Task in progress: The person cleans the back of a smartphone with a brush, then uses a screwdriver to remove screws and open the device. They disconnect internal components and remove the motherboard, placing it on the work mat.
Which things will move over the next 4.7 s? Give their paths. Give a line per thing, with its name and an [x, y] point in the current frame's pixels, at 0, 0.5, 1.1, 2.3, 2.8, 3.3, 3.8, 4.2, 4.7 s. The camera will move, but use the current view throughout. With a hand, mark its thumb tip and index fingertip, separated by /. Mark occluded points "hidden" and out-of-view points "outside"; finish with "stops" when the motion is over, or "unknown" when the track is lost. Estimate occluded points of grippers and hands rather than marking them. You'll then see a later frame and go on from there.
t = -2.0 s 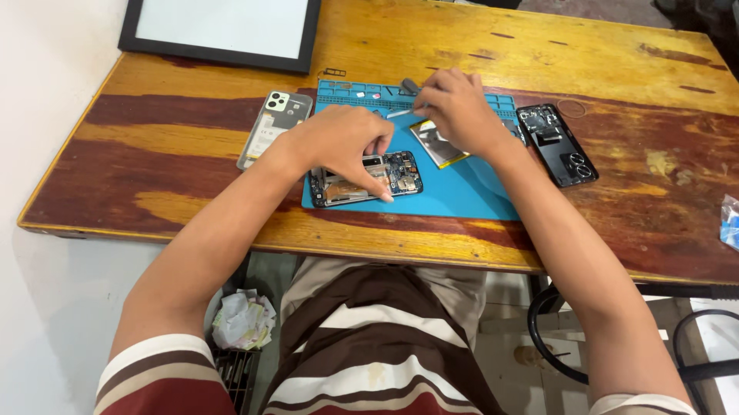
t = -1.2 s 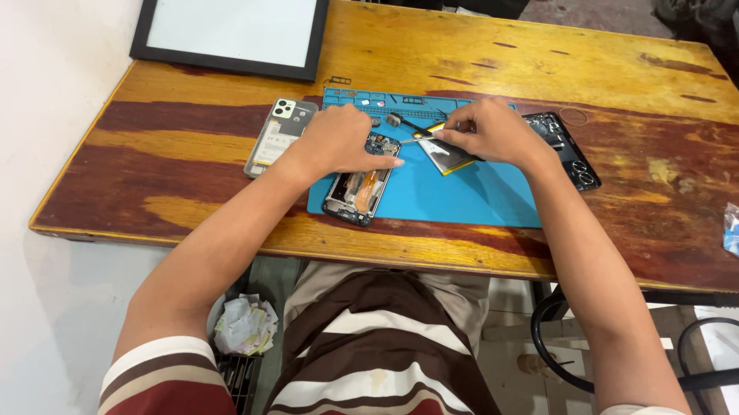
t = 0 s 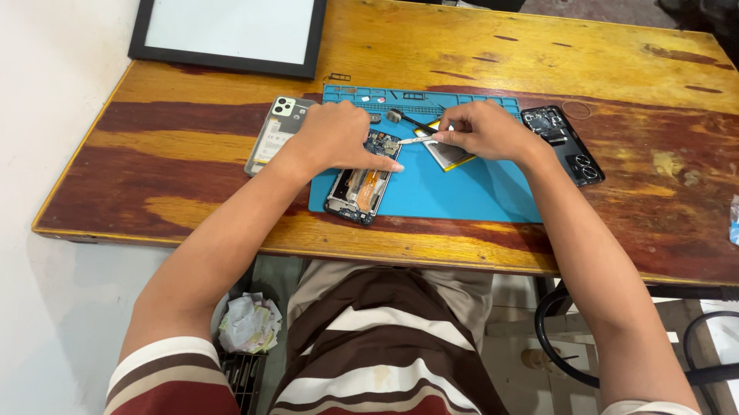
flat metal pry tool: [427, 138] [425, 145] [434, 156] [441, 127] [436, 119] [429, 131] [417, 136] [416, 135] [422, 129]
left hand: [396, 179]/[347, 148] [397, 167]/[385, 131] [401, 150]/[405, 132] [377, 176]/[375, 170] [380, 175]/[379, 168] [380, 178]/[378, 171] [379, 176]/[377, 170] stops
right hand: [437, 141]/[444, 138] [432, 149]/[435, 145] [442, 156]/[449, 153] [452, 134]/[445, 122] [441, 115]/[441, 114] [430, 129]/[435, 125] [418, 135]/[425, 132] [418, 134]/[426, 131] [392, 160]/[413, 157]

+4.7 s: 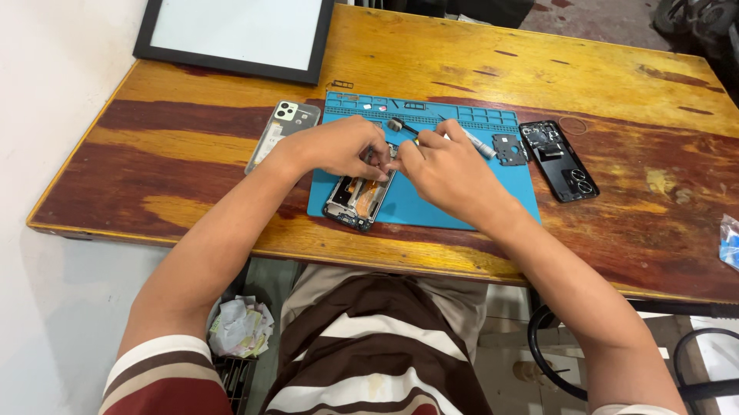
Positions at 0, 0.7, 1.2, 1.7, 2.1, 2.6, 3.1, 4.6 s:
phone motherboard: [391, 157] [391, 157] [381, 148] [381, 150] [383, 146] stops
flat metal pry tool: [425, 137] [432, 129] [450, 121] [468, 89] [439, 111] [456, 97] [436, 133] [425, 140]
left hand: [381, 183]/[382, 171] [378, 182]/[378, 175] [380, 175]/[385, 135] [379, 156]/[387, 139] [385, 150]/[394, 136] [384, 148]/[392, 131] [382, 151]/[391, 132] [385, 154]/[391, 134]
right hand: [395, 166]/[416, 164] [445, 93]/[442, 117] [467, 83]/[461, 108] [493, 71]/[473, 84] [443, 123]/[437, 120] [468, 105]/[464, 97] [444, 132]/[438, 128] [436, 131]/[442, 134]

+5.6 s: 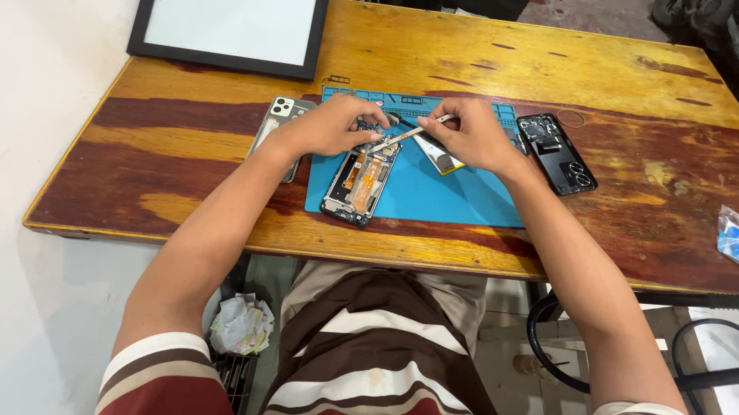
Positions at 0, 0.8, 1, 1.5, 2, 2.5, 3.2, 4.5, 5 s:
phone motherboard: [375, 136] [376, 136] [376, 135] [373, 91] [367, 82] [358, 72] [369, 110] [367, 112] [373, 122]
flat metal pry tool: [411, 133] [427, 134] [434, 132] [471, 136] [455, 174] stops
black cleaning brush: [431, 138] [431, 138] [431, 138] [431, 138] [433, 136] [441, 89] [420, 106] [438, 99] [426, 108]
left hand: [379, 141]/[389, 126] [378, 142]/[388, 127] [379, 141]/[389, 126] [374, 85]/[383, 69] [361, 78]/[364, 73] [368, 75]/[366, 76] [360, 69]/[398, 84] [363, 72]/[401, 96] [363, 66]/[407, 110]
right hand: [420, 123]/[432, 129] [419, 124]/[428, 127] [419, 125]/[425, 128] [457, 107]/[475, 116] [440, 146]/[447, 139] [445, 102]/[450, 96] [426, 123]/[411, 97] [440, 115]/[428, 97] [426, 117]/[435, 125]

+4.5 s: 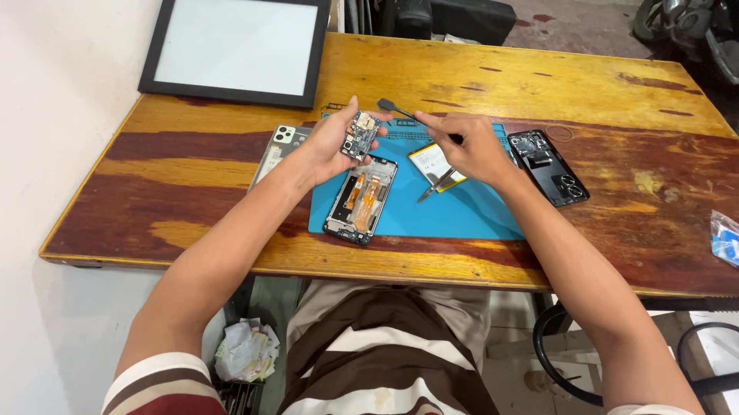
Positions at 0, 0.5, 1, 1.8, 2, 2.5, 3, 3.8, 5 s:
phone motherboard: [360, 135] [366, 144] [368, 142] [367, 139] [366, 137] [356, 113] [361, 116] [365, 109] [363, 110]
black cleaning brush: [420, 121] [410, 130] [399, 136] stops
left hand: [354, 98]/[391, 118] [354, 93]/[398, 131] [381, 112]/[392, 129] [374, 104]/[395, 126] [381, 106]/[396, 124] [385, 115]/[387, 101] [385, 113]/[381, 105] [390, 114]/[388, 103] [384, 107]/[388, 104]
right hand: [429, 135]/[417, 119] [415, 136]/[425, 144] [404, 142]/[416, 155] [402, 142]/[410, 156] [402, 143]/[412, 157] [401, 142]/[410, 157] [403, 142]/[411, 153] [405, 139]/[414, 155] [406, 139]/[417, 151]

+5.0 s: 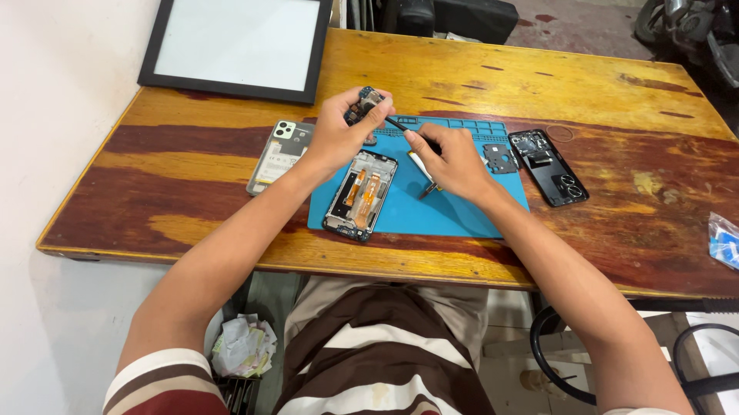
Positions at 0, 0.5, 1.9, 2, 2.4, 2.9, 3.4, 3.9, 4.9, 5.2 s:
phone motherboard: [365, 106] [372, 110] [375, 118] [372, 116] [365, 115] [367, 124] [373, 122] [374, 116] [362, 110] [371, 113]
left hand: [387, 103]/[391, 101] [377, 98]/[392, 94] [379, 107]/[390, 96] [380, 110]/[387, 97] [384, 115]/[382, 96] [377, 107]/[381, 102] [375, 108]/[378, 101] [379, 117]/[389, 116] [369, 93]/[378, 96] [378, 113]/[386, 103]
right hand: [408, 137]/[419, 149] [408, 136]/[418, 147] [407, 141]/[421, 155] [408, 141]/[422, 155] [408, 140]/[421, 154] [407, 140]/[421, 152] [403, 144]/[424, 163] stops

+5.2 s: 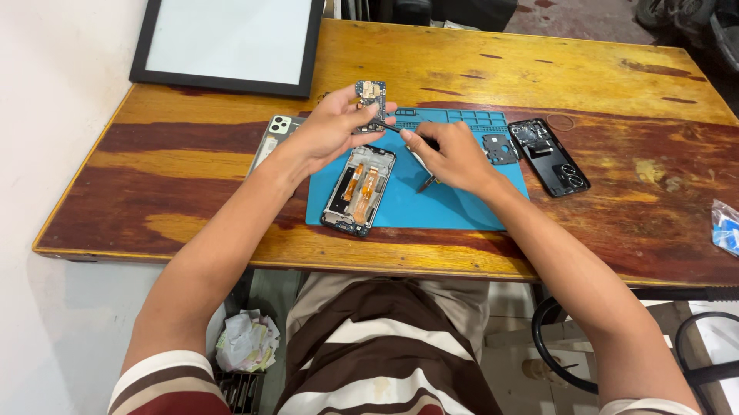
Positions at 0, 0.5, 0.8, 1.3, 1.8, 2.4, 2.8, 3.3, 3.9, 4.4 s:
phone motherboard: [369, 104] [362, 100] [355, 100] [345, 94] [352, 97] [353, 102] [358, 99] [354, 100] [356, 98] [350, 96]
left hand: [376, 104]/[385, 94] [380, 114]/[379, 96] [381, 113]/[373, 102] [363, 82]/[364, 85] [376, 107]/[371, 100] [372, 96]/[371, 98] [375, 110]/[374, 97] [375, 101]/[374, 98] [374, 108]/[371, 91] [375, 103]/[369, 89]
right hand: [404, 134]/[421, 152] [406, 133]/[422, 148] [408, 130]/[422, 145] [409, 130]/[423, 145] [407, 134]/[423, 146] [408, 130]/[421, 140] [407, 135]/[421, 141] [410, 127]/[421, 137] [407, 133]/[422, 138] [410, 127]/[422, 132]

